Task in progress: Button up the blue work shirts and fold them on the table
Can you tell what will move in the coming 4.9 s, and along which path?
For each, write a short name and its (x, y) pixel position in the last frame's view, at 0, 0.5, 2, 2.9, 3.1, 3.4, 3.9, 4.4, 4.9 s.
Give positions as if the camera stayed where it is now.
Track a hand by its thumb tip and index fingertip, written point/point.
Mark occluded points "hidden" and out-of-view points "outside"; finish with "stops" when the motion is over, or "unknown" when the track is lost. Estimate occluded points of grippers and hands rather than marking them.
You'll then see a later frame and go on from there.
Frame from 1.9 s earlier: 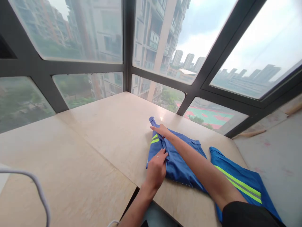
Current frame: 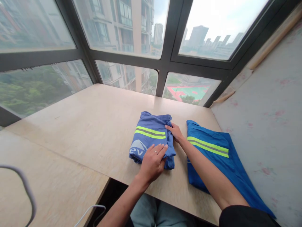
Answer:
purple-blue work shirt with reflective stripes: (152, 139) (155, 141) (154, 148) (155, 146) (156, 146) (158, 144) (157, 146) (157, 143) (158, 148)
left hand: (164, 157)/(170, 147) (152, 168)/(158, 158) (144, 154)/(141, 152) (145, 160)/(142, 154) (145, 162)/(141, 153) (147, 161)/(142, 153) (140, 153)/(142, 154) (148, 160)/(145, 154) (144, 158)/(142, 155)
right hand: (165, 125)/(164, 124) (170, 127)/(173, 120) (153, 139)/(157, 130) (140, 126)/(141, 119) (150, 128)/(151, 119) (160, 129)/(160, 123) (161, 131)/(161, 123) (169, 163)/(157, 157) (179, 178)/(165, 164)

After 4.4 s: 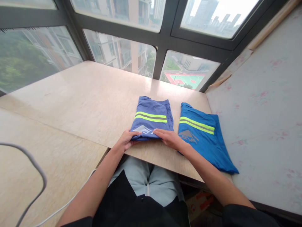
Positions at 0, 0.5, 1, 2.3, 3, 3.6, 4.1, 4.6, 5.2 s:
purple-blue work shirt with reflective stripes: (151, 119) (152, 122) (151, 124) (148, 129) (152, 123) (206, 132) (201, 135) stops
left hand: (143, 133)/(140, 130) (138, 132)/(137, 130) (138, 140)/(139, 134) (133, 145)/(133, 140) (144, 142)/(139, 134) (196, 144)/(191, 135) (199, 135)/(191, 123) (191, 140)/(190, 129) (190, 140)/(189, 128)
right hand: (162, 137)/(151, 132) (169, 148)/(158, 138) (153, 151)/(154, 134) (168, 121)/(158, 124) (161, 105)/(163, 103) (213, 117)/(215, 115) (204, 109)/(206, 102) (183, 114)/(183, 107) (192, 113)/(190, 108)

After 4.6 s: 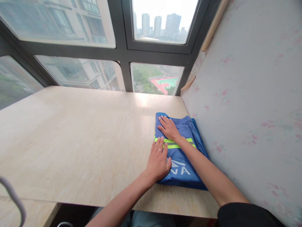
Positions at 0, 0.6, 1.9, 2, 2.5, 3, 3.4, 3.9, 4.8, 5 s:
left hand: (169, 159)/(168, 144) (168, 159)/(166, 143) (167, 160)/(167, 146) (163, 159)/(164, 149) (122, 142)/(125, 141) (126, 146)/(130, 145) (128, 152)/(134, 153) stops
right hand: (159, 126)/(158, 118) (166, 125)/(164, 118) (180, 133)/(185, 126) (180, 132)/(184, 126) (122, 156)/(119, 150) (126, 155)/(122, 154) (126, 155)/(123, 155) stops

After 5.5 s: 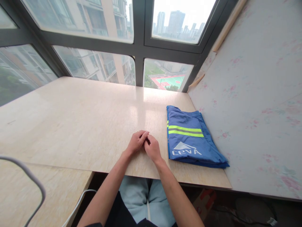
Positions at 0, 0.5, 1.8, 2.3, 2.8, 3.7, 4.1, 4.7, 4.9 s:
purple-blue work shirt with reflective stripes: (191, 137) (191, 137) (190, 133) (112, 145) (123, 155) (131, 129) (129, 129) (126, 105) (115, 98)
right hand: (146, 138)/(142, 139) (146, 138)/(142, 139) (204, 116)/(203, 113) (128, 141)/(123, 135) (135, 150)/(132, 143) (177, 140)/(179, 137) (139, 129)/(141, 118) (148, 78)/(147, 80) (131, 110)/(133, 112)

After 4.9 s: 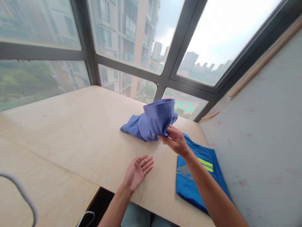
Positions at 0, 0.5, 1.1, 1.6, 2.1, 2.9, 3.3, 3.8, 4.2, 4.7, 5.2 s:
purple-blue work shirt with reflective stripes: (151, 122) (150, 154) (146, 158) (147, 141) stops
left hand: (141, 155)/(146, 155) (129, 171)/(134, 165) (115, 182)/(117, 179) (144, 165)/(140, 156) (142, 163)/(138, 159) (152, 171)/(149, 168) (149, 169)/(147, 165) (150, 169)/(143, 165) (152, 181)/(148, 181) (155, 175)/(153, 171) (154, 173)/(153, 172)
right hand: (160, 134)/(159, 137) (173, 177)/(162, 174) (149, 162)/(154, 152) (148, 143)/(154, 137) (141, 174)/(143, 167) (156, 169)/(153, 169) (156, 169)/(153, 170) (158, 170)/(155, 171) (159, 170)/(157, 169) stops

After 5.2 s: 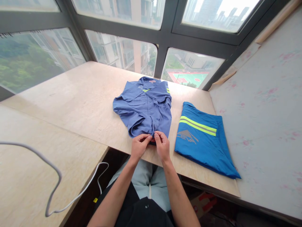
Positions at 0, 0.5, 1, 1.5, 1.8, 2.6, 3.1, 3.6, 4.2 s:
left hand: (152, 136)/(152, 136) (150, 137)/(152, 136) (147, 136)/(149, 140) (151, 138)/(151, 140) (148, 136)/(147, 142) (147, 136)/(148, 142) (150, 137)/(151, 142) (149, 137)/(149, 142) (150, 138)/(151, 141)
right hand: (156, 134)/(153, 133) (153, 136)/(153, 135) (154, 136)/(153, 137) (154, 137)/(153, 138) (153, 139)/(152, 141) (150, 142)/(151, 140) (153, 141)/(153, 138) stops

